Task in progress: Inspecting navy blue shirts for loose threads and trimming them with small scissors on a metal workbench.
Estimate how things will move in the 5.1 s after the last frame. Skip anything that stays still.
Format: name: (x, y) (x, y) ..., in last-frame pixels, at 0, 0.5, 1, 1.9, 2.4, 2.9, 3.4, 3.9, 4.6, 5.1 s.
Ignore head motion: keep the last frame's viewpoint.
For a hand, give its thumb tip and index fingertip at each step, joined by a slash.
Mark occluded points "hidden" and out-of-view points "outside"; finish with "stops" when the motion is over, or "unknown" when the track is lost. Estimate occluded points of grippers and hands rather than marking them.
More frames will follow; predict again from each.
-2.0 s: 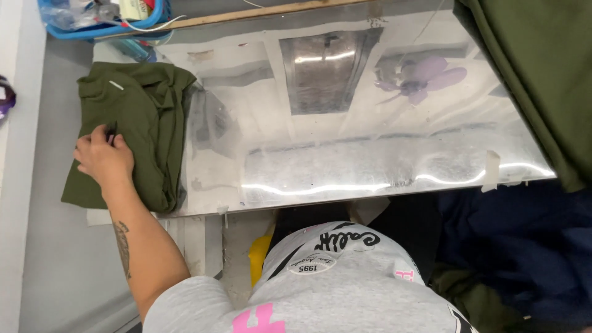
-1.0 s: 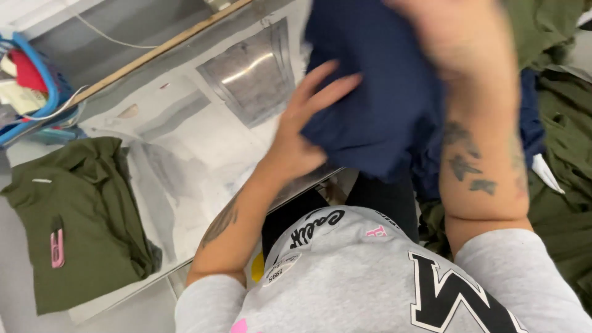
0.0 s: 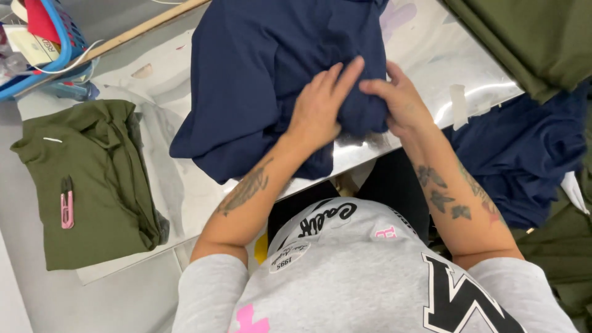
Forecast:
navy blue T-shirt: (282, 83) (246, 78) (225, 79) (290, 89) (315, 81) (318, 80) (311, 121) (316, 116) stops
left hand: (339, 116)/(353, 63) outside (155, 32)/(169, 15) (262, 128)/(265, 109) (291, 115)/(283, 93) (151, 148)/(144, 147) (259, 100)/(254, 86) (274, 85)/(273, 74) (275, 83)/(272, 73) (256, 80)/(239, 57)
right hand: (363, 80)/(374, 54) (341, 97)/(349, 72) (335, 69)/(336, 48) (343, 126)/(357, 81) (490, 67)/(472, 62) (513, 73)/(510, 56) (346, 51)/(377, 18) (380, 46)/(375, 31) (386, 50)/(387, 23) (381, 56)/(374, 39)

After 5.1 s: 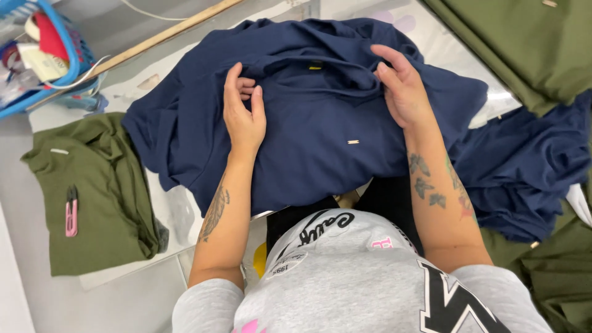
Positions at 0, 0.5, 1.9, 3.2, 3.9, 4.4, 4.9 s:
navy blue T-shirt: (314, 125) (309, 128) (312, 123) (366, 87) (439, 58) (491, 37) (491, 37)
navy blue T-shirt: (281, 185) (281, 185) (281, 185) (281, 185) (281, 185) (303, 121) (298, 125)
left hand: (255, 89)/(239, 66) (252, 89)/(245, 70) (133, 180)/(127, 174) unknown
right hand: (380, 65)/(373, 48) (356, 80)/(361, 74) (435, 169)/(444, 157) outside unknown

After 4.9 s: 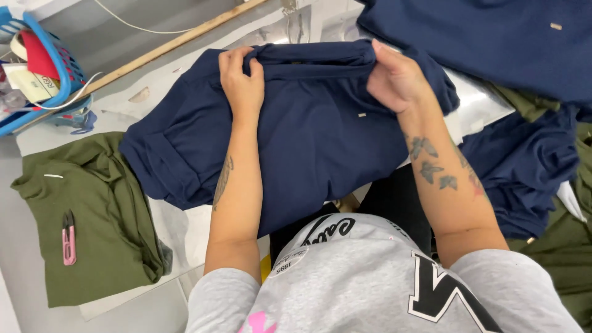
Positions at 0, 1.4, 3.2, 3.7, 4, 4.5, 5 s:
navy blue T-shirt: (305, 130) (298, 157) (427, 59) (410, 69) (433, 61) (469, 48) (469, 48)
navy blue T-shirt: hidden (392, 220) (392, 220) (392, 220) (392, 220) (392, 220) (219, 152)
left hand: (251, 60)/(252, 50) (239, 85)/(247, 78) unknown
right hand: (373, 44)/(358, 47) (373, 70)/(388, 85) outside unknown

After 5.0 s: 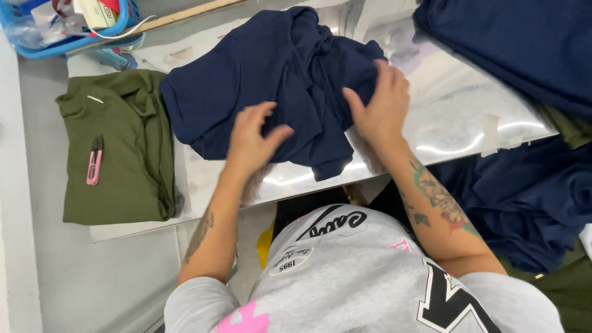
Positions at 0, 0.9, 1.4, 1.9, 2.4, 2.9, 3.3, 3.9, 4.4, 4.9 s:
navy blue T-shirt: (278, 93) (342, 112) (310, 103) (324, 107) (320, 102) (331, 100) (332, 100) (338, 104) (329, 104) (311, 85)
left hand: (287, 129)/(273, 104) (310, 57)/(317, 31) (236, 49)/(240, 49) (244, 53)/(243, 55) (353, 112)/(357, 98) (351, 111)/(356, 107) (352, 113)/(357, 108) (317, 86)/(322, 84) (300, 76)/(303, 63) (298, 71)/(301, 56)
right hand: (343, 94)/(373, 70) (367, 63)/(377, 67) (338, 109)/(347, 78) (359, 105)/(351, 102) (367, 113)/(356, 107) (362, 114)/(356, 114) (362, 116)/(357, 115) (363, 134)/(365, 119) (405, 97)/(407, 90) (406, 92)/(406, 88)

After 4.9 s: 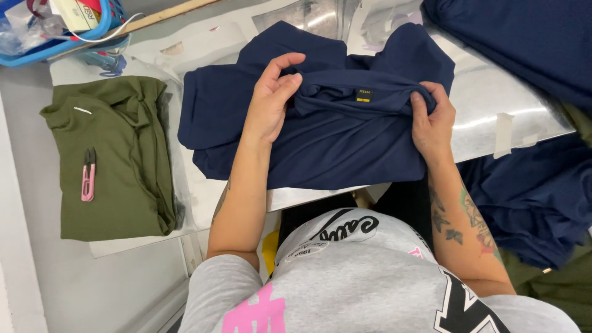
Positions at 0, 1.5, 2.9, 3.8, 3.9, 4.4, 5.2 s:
small pink thread scissors: (89, 176) (89, 176) (89, 176) (89, 176) (89, 176) (87, 172) (371, 149)
left hand: (300, 77)/(303, 59) (305, 86)/(311, 77) (295, 165)/(300, 165) (309, 175)/(305, 169) (284, 167)/(277, 162) (110, 172)/(100, 163) (355, 154)/(361, 131)
right hand: (416, 92)/(416, 88) (413, 96)/(414, 89) (426, 127)/(424, 144) (422, 127)/(416, 145) (417, 126)/(414, 142) (412, 130)/(404, 133) (422, 135)/(403, 130)

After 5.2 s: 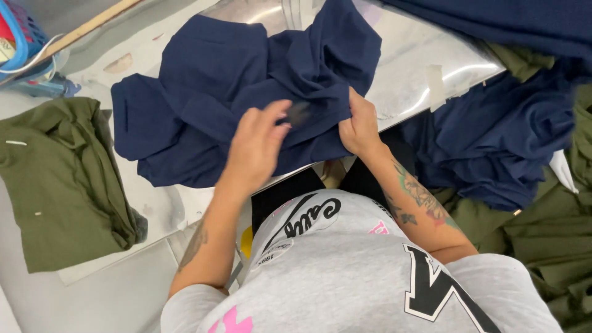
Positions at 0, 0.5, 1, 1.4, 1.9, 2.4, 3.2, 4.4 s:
small pink thread scissors: (285, 117) (321, 108) (314, 112) (246, 142) (164, 102) (242, 107) (227, 117) (229, 105)
navy blue T-shirt: (250, 93) (252, 92) (253, 92) (254, 95) (254, 105) (250, 106) (239, 105) (245, 102)
left hand: (277, 126)/(280, 102) (320, 119)/(316, 101) (312, 124)/(305, 106) (248, 145)/(246, 131) (190, 102)/(196, 110) (260, 99)/(266, 81) (267, 103)/(253, 120) (270, 103)/(253, 113)
right hand: (342, 94)/(328, 93) (344, 97)/(332, 101) (343, 96)/(337, 90) (334, 96)/(336, 90) (339, 87)/(328, 101) (324, 87)/(312, 100) (310, 106)/(313, 131) (316, 107)/(311, 129)

